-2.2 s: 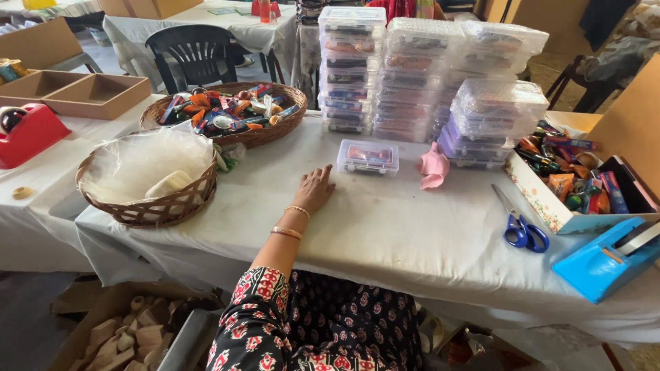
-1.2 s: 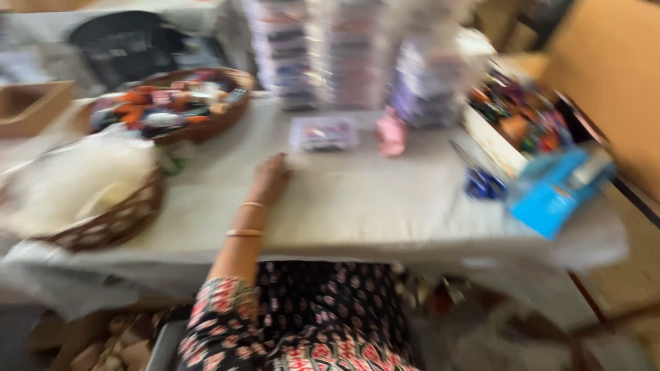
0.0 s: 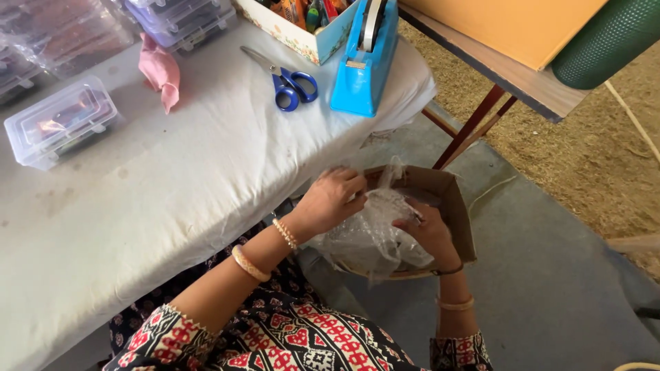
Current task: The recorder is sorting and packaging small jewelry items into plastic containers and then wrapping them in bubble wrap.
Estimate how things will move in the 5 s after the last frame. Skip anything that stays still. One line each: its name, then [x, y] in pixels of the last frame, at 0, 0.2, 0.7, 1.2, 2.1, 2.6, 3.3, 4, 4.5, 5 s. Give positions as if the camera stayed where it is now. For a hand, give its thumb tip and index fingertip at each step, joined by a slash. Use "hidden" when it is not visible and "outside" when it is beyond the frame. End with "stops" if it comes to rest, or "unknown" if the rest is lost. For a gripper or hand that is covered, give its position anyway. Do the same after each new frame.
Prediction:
bubble wrap sheet: [366, 235] [355, 225] [356, 223] [277, 199] [48, 238] [91, 254] [75, 137] [116, 132] [114, 133] [129, 136]
translucent plastic sheet: hidden [412, 235] [425, 222] [471, 214] hidden hidden hidden hidden hidden hidden
left hand: [364, 198]/[358, 191] [343, 185]/[338, 183] [344, 198]/[334, 189] [214, 157]/[210, 157] [10, 220]/outside [34, 222]/[14, 200] outside outside outside [91, 162]/[74, 146]
right hand: [392, 224]/[400, 206] [417, 205]/[426, 214] [446, 188]/[459, 206] [526, 220]/[508, 231] [405, 205]/[409, 202] [163, 163]/[164, 144] [49, 62]/[51, 52] [134, 52]/[136, 44] [140, 51]/[137, 40] [157, 61]/[146, 58]

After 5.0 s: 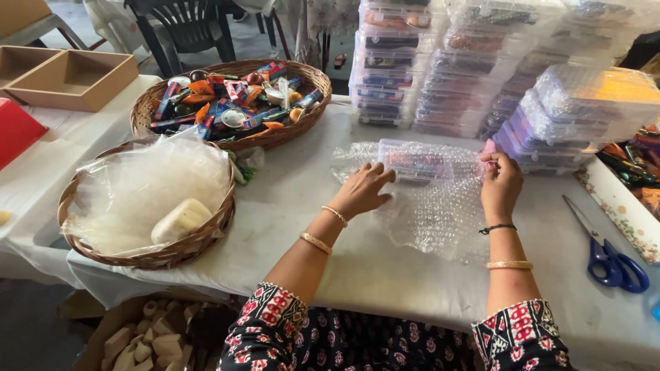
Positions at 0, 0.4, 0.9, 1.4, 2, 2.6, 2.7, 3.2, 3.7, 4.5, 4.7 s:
bubble wrap sheet: [425, 198] [422, 194] [424, 198] [423, 189] [408, 177] [409, 199] [409, 199] [409, 199] [403, 197] stops
left hand: [390, 198]/[391, 181] [383, 187]/[388, 167] [381, 192]/[377, 179] [363, 164]/[360, 162] [328, 149]/[327, 151] [353, 166]/[338, 149] [350, 171]/[341, 150] [357, 157]/[352, 144] [406, 210]/[411, 175] [401, 202]/[401, 164] [396, 195]/[389, 155]
right hand: [490, 164]/[486, 159] [491, 164]/[486, 158] [490, 163]/[485, 158] [498, 165]/[493, 158] [498, 162]/[490, 157] [485, 166]/[484, 157] [484, 165]/[483, 156] [472, 165]/[470, 157] [467, 166]/[473, 155] [470, 160]/[477, 158] [469, 176]/[470, 166]

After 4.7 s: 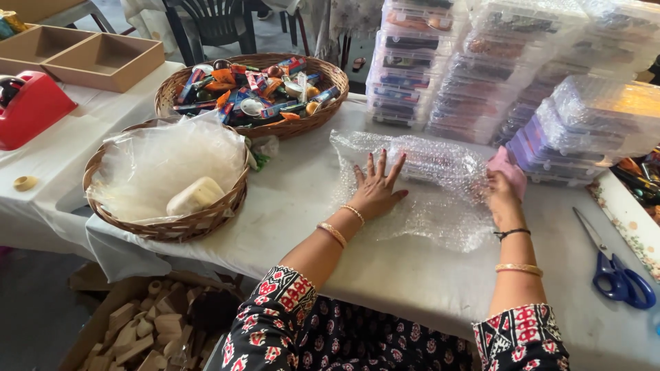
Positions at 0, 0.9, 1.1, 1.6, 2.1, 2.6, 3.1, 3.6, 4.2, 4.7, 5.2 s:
clear plastic box with small items: [428, 165] [486, 157] [522, 147] [488, 112] [424, 145] [388, 176] [392, 173] [387, 174] [396, 179] [403, 177] [412, 181]
bubble wrap sheet: [415, 189] [406, 182] [411, 183] [407, 186] [401, 195] [401, 195] [404, 187] [415, 185] [423, 191] stops
left hand: [408, 194]/[405, 153] [405, 191]/[392, 154] [395, 177]/[374, 149] [398, 194]/[377, 173] [355, 145]/[361, 148] [376, 158]/[355, 142] [372, 160]/[359, 155] [345, 171]/[350, 164] [379, 185]/[374, 154] [380, 188]/[379, 151] [393, 190]/[385, 163]
right hand: [482, 183]/[484, 174] [522, 162]/[531, 165] [567, 167]/[573, 166] [515, 160]/[505, 141] [446, 175]/[460, 153] [421, 201]/[429, 184] [422, 205]/[435, 200] [444, 206]/[441, 201] [417, 201]/[427, 173] [418, 206]/[431, 167] [444, 209]/[446, 175]

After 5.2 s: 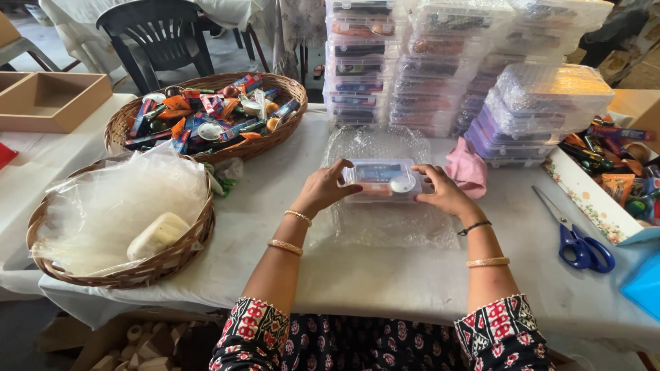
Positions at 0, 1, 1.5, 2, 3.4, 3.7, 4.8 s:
bubble wrap sheet: [384, 193] [384, 193] [384, 193] [384, 193] [389, 160] [390, 163] [380, 164]
left hand: [361, 191]/[351, 165] [357, 196]/[351, 164] [358, 197]/[352, 164] [359, 194]/[356, 163] [342, 172]/[343, 163] [360, 175]/[347, 155] [355, 166]/[346, 163]
right hand: [414, 201]/[411, 169] [414, 199]/[415, 166] [413, 192]/[419, 168] [414, 194]/[419, 168] [420, 171]/[424, 166] [420, 166]/[425, 166] [413, 173]/[421, 174]

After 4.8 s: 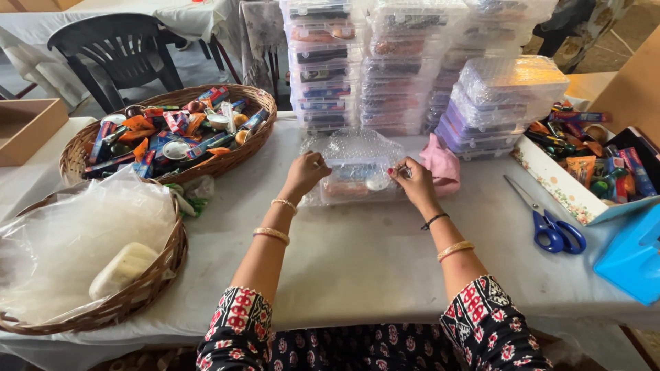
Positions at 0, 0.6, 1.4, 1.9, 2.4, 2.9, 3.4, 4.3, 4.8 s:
bubble wrap sheet: [353, 166] [352, 163] [349, 181] [358, 186] [368, 196] [361, 195] [363, 192] stops
left hand: [331, 168]/[321, 166] [336, 161]/[326, 160] [352, 191]/[369, 178] [359, 194]/[364, 181] [304, 164]/[322, 144] [293, 167]/[287, 164] [327, 173]/[337, 161] [346, 183]/[343, 172] [349, 192]/[350, 172]
right hand: [388, 170]/[396, 170] [390, 167]/[399, 169] [359, 148]/[369, 121] [385, 153]/[381, 149] [383, 182]/[379, 177] [374, 191]/[383, 177] [371, 181]/[380, 174] [375, 173]/[375, 165] [375, 172]/[378, 167]

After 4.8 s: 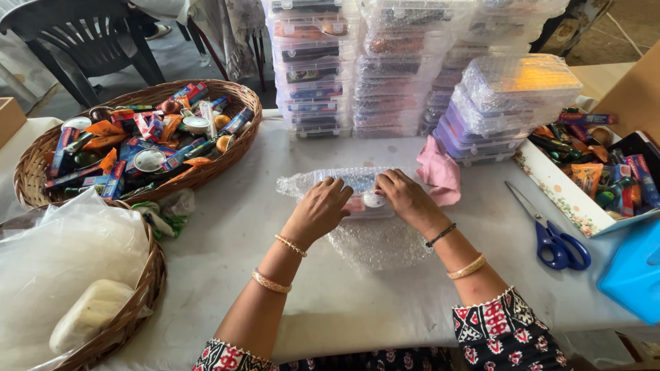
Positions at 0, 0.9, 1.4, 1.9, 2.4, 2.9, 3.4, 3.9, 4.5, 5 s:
left hand: [349, 216]/[349, 195] [346, 214]/[344, 199] [348, 213]/[346, 198] [349, 211]/[353, 189] [351, 213]/[364, 191] stops
right hand: [376, 193]/[380, 188] [380, 194]/[382, 185] [393, 186]/[385, 184] [394, 195]/[394, 183] [396, 202]/[389, 179] [393, 204]/[393, 184] [404, 197]/[398, 176] [399, 183]/[400, 172] [400, 178]/[401, 172] [406, 179]/[404, 172]

